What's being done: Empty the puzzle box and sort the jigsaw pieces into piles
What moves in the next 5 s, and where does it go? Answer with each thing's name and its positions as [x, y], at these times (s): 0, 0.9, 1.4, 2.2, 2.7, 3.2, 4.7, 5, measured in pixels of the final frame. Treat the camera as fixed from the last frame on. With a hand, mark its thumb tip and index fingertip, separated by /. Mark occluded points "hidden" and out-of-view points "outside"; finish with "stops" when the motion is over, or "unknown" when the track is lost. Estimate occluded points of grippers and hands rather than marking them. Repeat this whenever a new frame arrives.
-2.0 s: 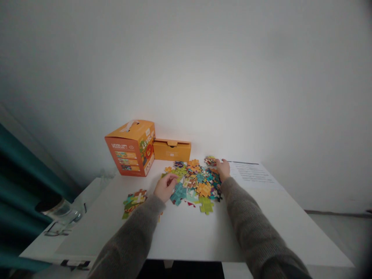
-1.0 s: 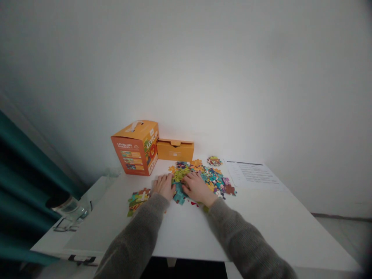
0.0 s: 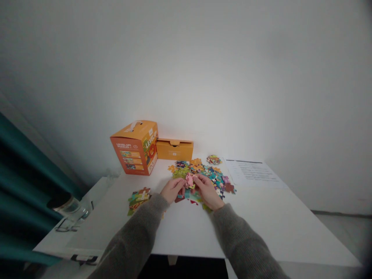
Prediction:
pink jigsaw piece with teal back: [189, 181] [187, 184] [179, 178] [138, 197] [137, 199] [137, 201] hidden hidden
brown and pink jigsaw piece: [179, 198] [179, 198] [179, 198] [179, 197] [177, 198] [177, 196] [135, 199] [136, 201]
left hand: [186, 181]/[186, 189] [184, 178]/[185, 174] [178, 174]/[176, 173] [141, 192]/[141, 190] [166, 183]/[168, 182] unknown
right hand: [195, 176]/[193, 182] [192, 180]/[195, 189] [197, 176]/[194, 182] [181, 203]/[178, 192] [176, 204]/[178, 196] [183, 195]/[180, 192] [189, 185]/[185, 185] [193, 181]/[189, 180]

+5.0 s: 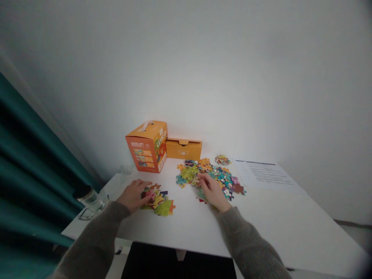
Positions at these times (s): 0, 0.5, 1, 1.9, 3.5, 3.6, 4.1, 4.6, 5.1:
pink and lime jigsaw piece: [181, 181] [182, 181] [189, 179] [203, 180] [199, 180] hidden hidden hidden hidden
left hand: [152, 195]/[153, 185] [180, 184]/[183, 176] [185, 185]/[186, 181] [201, 180]/[198, 187] [194, 179]/[193, 181] [192, 178]/[192, 180] [192, 178]/[191, 180] [194, 180]/[193, 175] [195, 180]/[194, 180]
right hand: [202, 180]/[198, 178] [210, 176]/[206, 174] [205, 179]/[202, 175] [208, 174]/[207, 182] [206, 180]/[200, 176] [201, 186]/[196, 177] [196, 186]/[195, 181] unknown

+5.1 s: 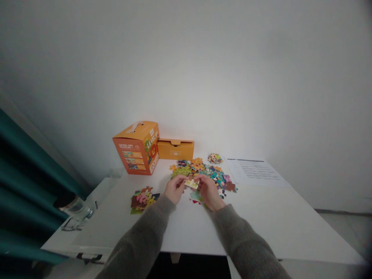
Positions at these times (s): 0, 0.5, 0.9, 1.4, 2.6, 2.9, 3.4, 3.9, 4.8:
cream and brown jigsaw piece: [192, 184] [194, 184] [192, 183] [145, 192] [142, 196] [141, 197] [141, 197] hidden hidden
green and yellow jigsaw piece: hidden hidden hidden [176, 182] [177, 182] [195, 183] [193, 186] [172, 186] [141, 194]
left hand: [187, 181]/[187, 180] [191, 184]/[189, 178] [188, 181]/[186, 179] [143, 185]/[142, 185] [174, 188]/[174, 185] [193, 189]/[190, 183] [190, 181]/[186, 189] [168, 180]/[165, 188] [184, 178]/[185, 172]
right hand: [200, 178]/[196, 180] [202, 177]/[198, 170] [208, 174]/[206, 170] [203, 180]/[198, 181] [199, 181]/[195, 182] [197, 181]/[198, 186] [209, 173]/[203, 179] [202, 179]/[198, 181] [203, 182]/[198, 183]

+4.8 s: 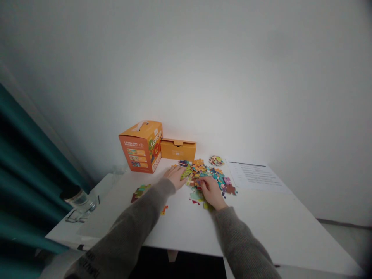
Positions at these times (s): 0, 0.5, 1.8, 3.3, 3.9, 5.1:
orange lion jigsaw piece: hidden [180, 166] [194, 181] [200, 173] [218, 160] [220, 160]
left hand: [185, 178]/[186, 172] [185, 173]/[187, 174] [191, 176]/[189, 181] [188, 180]/[189, 187] [190, 182]/[190, 188] [188, 183]/[190, 184]
right hand: [203, 182]/[198, 183] [202, 182]/[197, 183] [195, 182]/[196, 188] [205, 174]/[206, 182] [220, 159]/[219, 161] [205, 171]/[203, 166]

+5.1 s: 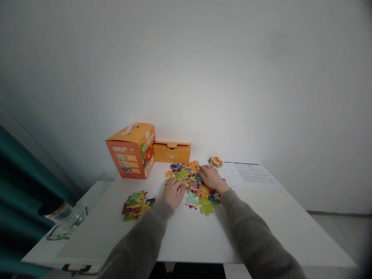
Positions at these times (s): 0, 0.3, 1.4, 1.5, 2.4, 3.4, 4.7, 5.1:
green, purple and red jigsaw piece: hidden [192, 186] [187, 178] [185, 181] [139, 198] hidden [135, 199] [135, 199]
yellow and light blue jigsaw piece: hidden hidden hidden hidden [170, 182] [165, 179] [195, 186] [197, 176]
left hand: [183, 187]/[185, 188] [181, 190]/[186, 185] [182, 181]/[182, 176] [185, 187]/[182, 172] [147, 201]/[150, 190] [166, 181]/[164, 175] [189, 184]/[184, 186] [186, 180]/[184, 184]
right hand: [200, 173]/[199, 168] [192, 193]/[190, 180] [192, 181]/[196, 189] [191, 183]/[195, 190] [192, 184]/[189, 184] [198, 182]/[194, 180] [203, 176]/[199, 178] [203, 175]/[203, 182]

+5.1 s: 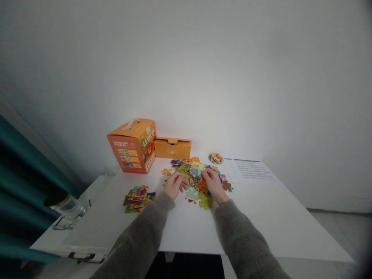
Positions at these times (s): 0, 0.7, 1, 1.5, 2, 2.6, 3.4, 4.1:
yellow and light blue jigsaw piece: [196, 171] [214, 157] stops
dark blue jigsaw piece with orange back: hidden [203, 186] [203, 186] [204, 186] [196, 177] [190, 185] [138, 197] [139, 198]
left hand: [186, 175]/[184, 179] [186, 177]/[186, 180] [186, 176]/[185, 179] [187, 177]/[186, 180] [189, 178]/[189, 183] [194, 191]/[193, 174] [141, 209]/[148, 184] [151, 201]/[155, 182]
right hand: [203, 171]/[203, 178] [217, 158]/[218, 158] [215, 159]/[215, 161] [205, 193]/[201, 183] [198, 173]/[201, 178] [194, 178]/[196, 186] [194, 179]/[192, 182] [197, 179]/[193, 181]

